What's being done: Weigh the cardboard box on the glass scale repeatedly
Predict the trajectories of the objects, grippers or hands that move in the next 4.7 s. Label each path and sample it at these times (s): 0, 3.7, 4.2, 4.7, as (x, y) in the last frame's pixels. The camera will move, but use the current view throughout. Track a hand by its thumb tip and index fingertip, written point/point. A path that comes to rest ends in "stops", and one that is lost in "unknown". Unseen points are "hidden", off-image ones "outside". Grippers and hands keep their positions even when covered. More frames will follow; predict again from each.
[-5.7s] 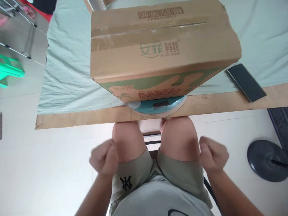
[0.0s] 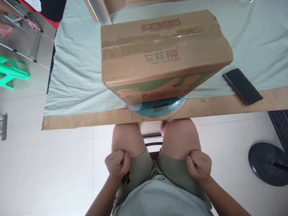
brown cardboard box with green print: (163, 57) hidden (169, 57) (165, 50)

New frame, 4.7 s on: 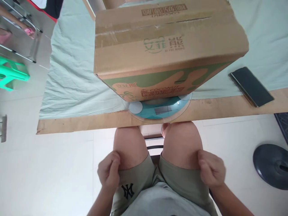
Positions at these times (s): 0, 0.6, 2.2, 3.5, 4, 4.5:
brown cardboard box with green print: (167, 47) (167, 47) hidden hidden (173, 52) (168, 52)
left hand: (117, 153)/(117, 165) (119, 144)/(120, 152) unknown
right hand: (195, 158)/(204, 173) (192, 148)/(198, 163) unknown

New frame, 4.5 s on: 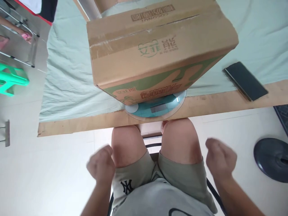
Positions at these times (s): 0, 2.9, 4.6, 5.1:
brown cardboard box with green print: (160, 51) (160, 51) (161, 44) (155, 49)
left hand: (106, 149)/(102, 163) (86, 192)/(84, 174) (93, 64)/(109, 69) (91, 80)/(98, 75)

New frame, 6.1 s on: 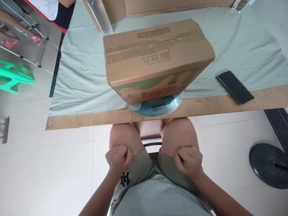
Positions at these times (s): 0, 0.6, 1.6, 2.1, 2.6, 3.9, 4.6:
brown cardboard box with green print: (157, 60) (157, 60) (156, 61) (162, 139) (162, 177) (158, 62) (156, 62)
left hand: (127, 146)/(124, 159) (125, 145)/(122, 157) (120, 94)/(114, 67) unknown
right hand: (177, 151)/(179, 159) (180, 149)/(184, 157) (192, 78)/(203, 52) (235, 207)/(236, 136) unknown

